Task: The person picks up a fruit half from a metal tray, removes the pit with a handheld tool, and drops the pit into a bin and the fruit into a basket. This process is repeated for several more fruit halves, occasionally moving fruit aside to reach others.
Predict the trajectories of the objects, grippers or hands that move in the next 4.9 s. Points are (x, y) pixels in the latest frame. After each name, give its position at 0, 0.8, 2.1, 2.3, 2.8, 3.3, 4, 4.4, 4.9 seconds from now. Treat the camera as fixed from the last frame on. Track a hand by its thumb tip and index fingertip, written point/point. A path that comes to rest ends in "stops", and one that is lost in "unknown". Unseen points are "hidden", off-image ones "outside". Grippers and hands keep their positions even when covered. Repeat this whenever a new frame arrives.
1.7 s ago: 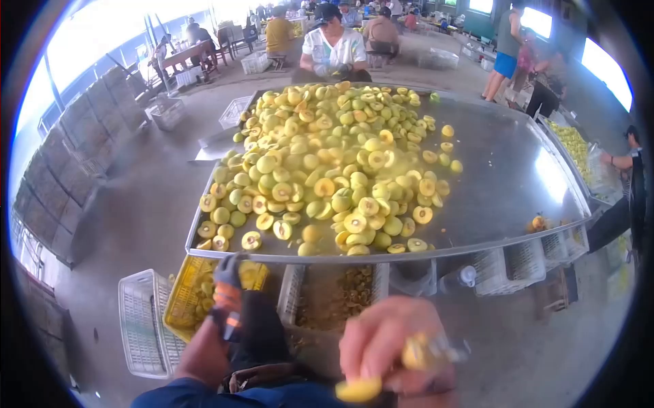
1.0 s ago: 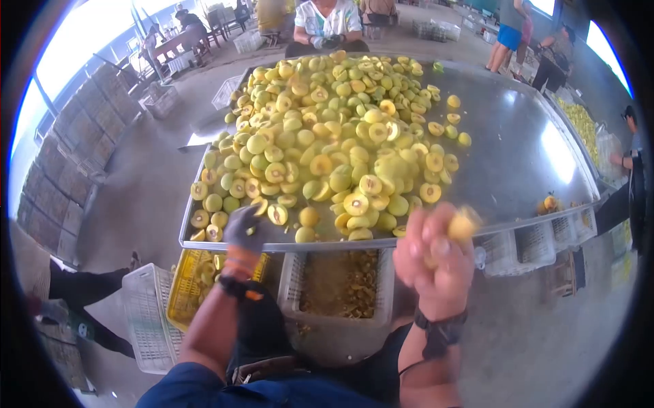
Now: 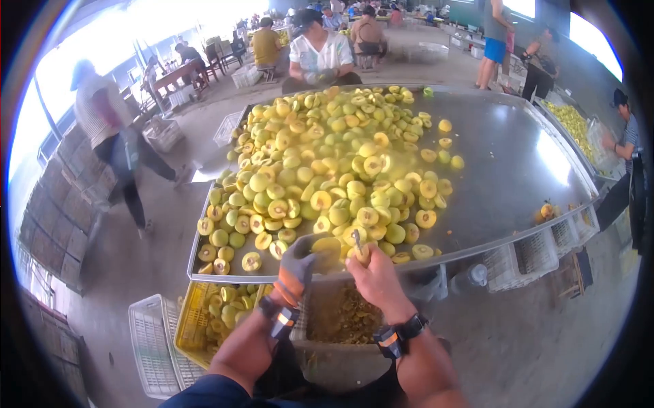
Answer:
pitting tool with pale handle: (360, 249) (334, 267) (323, 286) (322, 289) (320, 298) (314, 322) (332, 321) (322, 318) (322, 310)
yellow-green fruit half: (326, 250) (320, 250) (325, 268) (321, 269) (326, 277) (321, 299) hidden hidden hidden
left hand: (324, 254)/(324, 236) (319, 257)/(315, 241) (311, 263)/(312, 252) (311, 263)/(311, 251) (319, 270)/(321, 253) (320, 301)/(322, 277) (215, 283)/(220, 283) (253, 257)/(248, 239) (291, 258)/(285, 243)
right hand: (350, 259)/(356, 258) (331, 280)/(336, 271) (315, 298)/(319, 293) (314, 299)/(314, 294) (308, 312)/(315, 317) (307, 334)/(312, 340) (327, 334)/(336, 334) (320, 330)/(329, 322) (320, 322)/(329, 315)

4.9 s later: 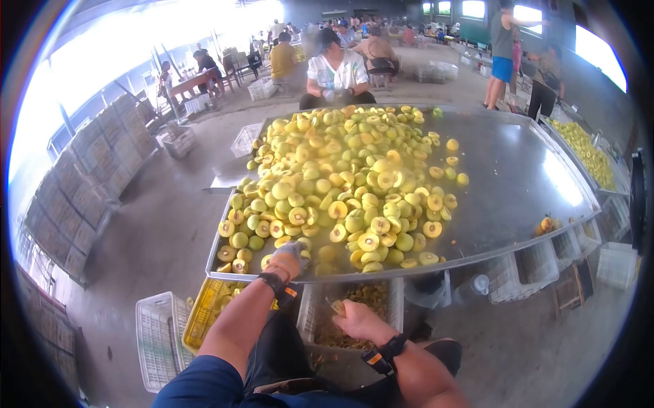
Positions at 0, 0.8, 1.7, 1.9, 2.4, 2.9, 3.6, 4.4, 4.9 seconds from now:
yellow-green fruit half: (305, 255) (319, 280) (320, 286) stops
left hand: (309, 260)/(304, 247) (318, 282)/(317, 272) (318, 293)/(318, 281) (319, 293)/(319, 283) (318, 294)/(318, 284) (319, 294)/(318, 284) (317, 293)/(317, 284) (314, 290)/(313, 279) (315, 289)/(313, 279)

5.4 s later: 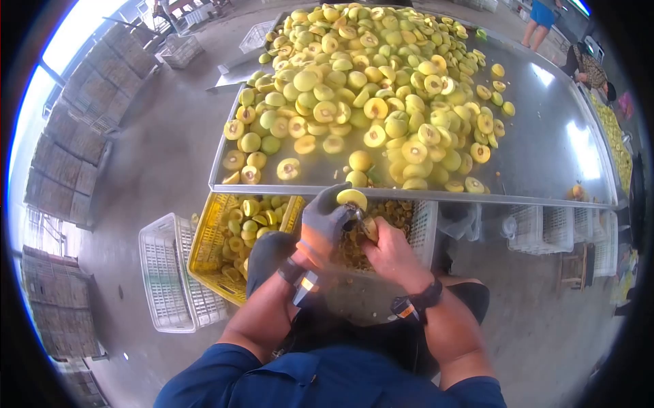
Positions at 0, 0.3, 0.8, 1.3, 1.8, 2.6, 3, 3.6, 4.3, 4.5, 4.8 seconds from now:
pitting tool with pale handle: (367, 225) (371, 219) (367, 219) (356, 231) (354, 242) (363, 257) (362, 254) (354, 253) stops
yellow-green fruit half: (352, 199) (356, 198) (359, 201) (350, 214) (352, 221) (298, 222) hidden hidden hidden hidden hidden
yellow-green fruit half: (305, 144) (305, 144) (305, 144) (305, 144) (305, 144) (305, 144) (305, 144) (304, 154) (288, 163) hidden hidden
left hand: (352, 208)/(348, 187) (357, 207)/(354, 186) (350, 202)/(352, 194) (339, 209)/(338, 198) (350, 210)/(355, 205) (289, 214)/(297, 197) (271, 169)/(262, 161) (295, 150)/(292, 151) (291, 169)/(289, 148) (245, 206)/(239, 187) (311, 153)/(306, 145)
right hand: (363, 239)/(369, 229) (367, 232)/(374, 225) (361, 233)/(361, 223) (345, 241)/(346, 235) (345, 259)/(348, 261) (358, 269)/(366, 272) (359, 266)/(367, 262) (351, 265)/(360, 261) stops

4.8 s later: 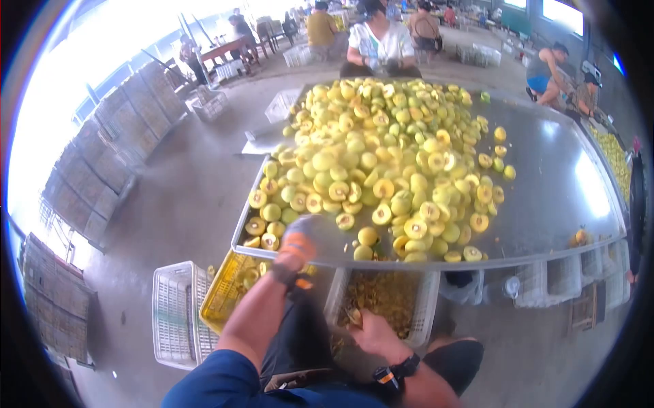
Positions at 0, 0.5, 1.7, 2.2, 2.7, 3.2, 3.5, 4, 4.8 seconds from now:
pitting tool with pale handle: (354, 315) (378, 295) (381, 305) (380, 307) (372, 304) (369, 309) (367, 315) (375, 311) (370, 302)
yellow-green fruit half: (345, 220) (349, 225) (371, 286) (375, 291) (372, 292) (369, 293) (367, 292) hidden hidden
yellow-green fruit half: (302, 242) (302, 242) (302, 242) (302, 242) (302, 242) (302, 242) (302, 242) (302, 242) (335, 250)
left hand: (325, 229)/(321, 221) (353, 242)/(353, 226) (372, 297)/(371, 279) (372, 295)/(373, 280) (364, 276)/(371, 279) (369, 287)/(373, 275) (373, 292)/(374, 283) (253, 254)/(255, 252) (331, 254)/(337, 233)
right hand: (348, 326)/(358, 321) (369, 303)/(376, 300) (376, 317)/(382, 311) (369, 316)/(368, 315) (364, 314)/(366, 308) (360, 319)/(360, 325) (358, 327)/(366, 337) (365, 320)/(371, 330) (358, 312)/(364, 323)

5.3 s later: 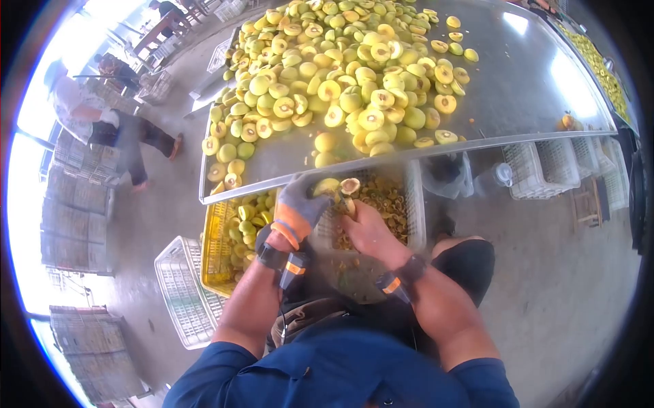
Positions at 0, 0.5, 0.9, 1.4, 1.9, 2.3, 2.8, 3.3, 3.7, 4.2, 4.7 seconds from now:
pitting tool with pale handle: (348, 203) (347, 213) (340, 215) (346, 215) (348, 213) (347, 216) (338, 230) (341, 222) (349, 214) stops
yellow-green fruit half: (326, 188) (335, 194) (332, 198) (339, 194) (341, 194) (340, 197) (341, 213) (310, 199) hidden hidden hidden
left hand: (330, 196)/(328, 176) (332, 202)/(333, 183) (321, 183)/(327, 179) (330, 188)/(332, 178) (338, 196)/(334, 175) (336, 193)/(337, 179) (342, 204)/(347, 196) (298, 190)/(302, 181) (238, 188)/(233, 187) (332, 156)/(317, 153) (343, 154)/(326, 151)
right hand: (340, 217)/(344, 217) (336, 226)/(337, 235) (332, 223)/(330, 225) (336, 226)/(337, 236) (340, 223)/(338, 222) (338, 229)/(338, 235) (328, 246)/(340, 255) (336, 239)/(343, 248) (342, 230)/(347, 241) (337, 224)/(342, 231) (338, 224)/(343, 231)

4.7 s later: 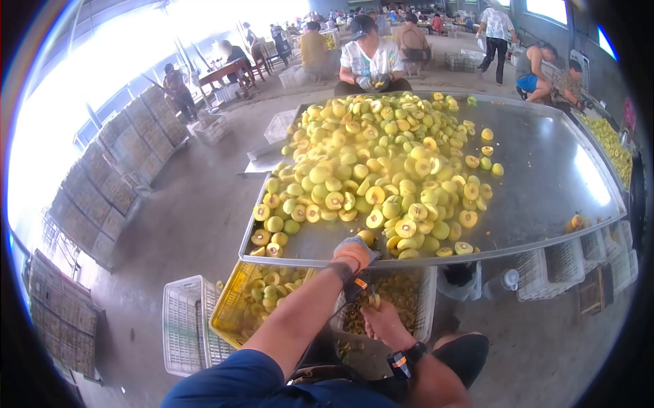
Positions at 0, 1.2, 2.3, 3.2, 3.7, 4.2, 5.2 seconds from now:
pitting tool with pale handle: (374, 299) (388, 293) (384, 294) (367, 303) (379, 302) (376, 302) (362, 310)
yellow-green fruit half: hidden (377, 279) (377, 281) (364, 286) (371, 285) (378, 285) (355, 285)
left hand: (378, 253)/(363, 247) (375, 282)/(383, 268) (370, 281)/(374, 269) (357, 275)/(358, 274) (370, 274)/(373, 268) (378, 272)/(379, 265) (350, 263)/(355, 266)
right hand: (364, 308)/(366, 314) (377, 303)/(380, 307) (377, 301)/(375, 302) (356, 314)/(356, 318) (370, 310)/(367, 313) (369, 314)/(369, 320) (357, 324)/(360, 329)

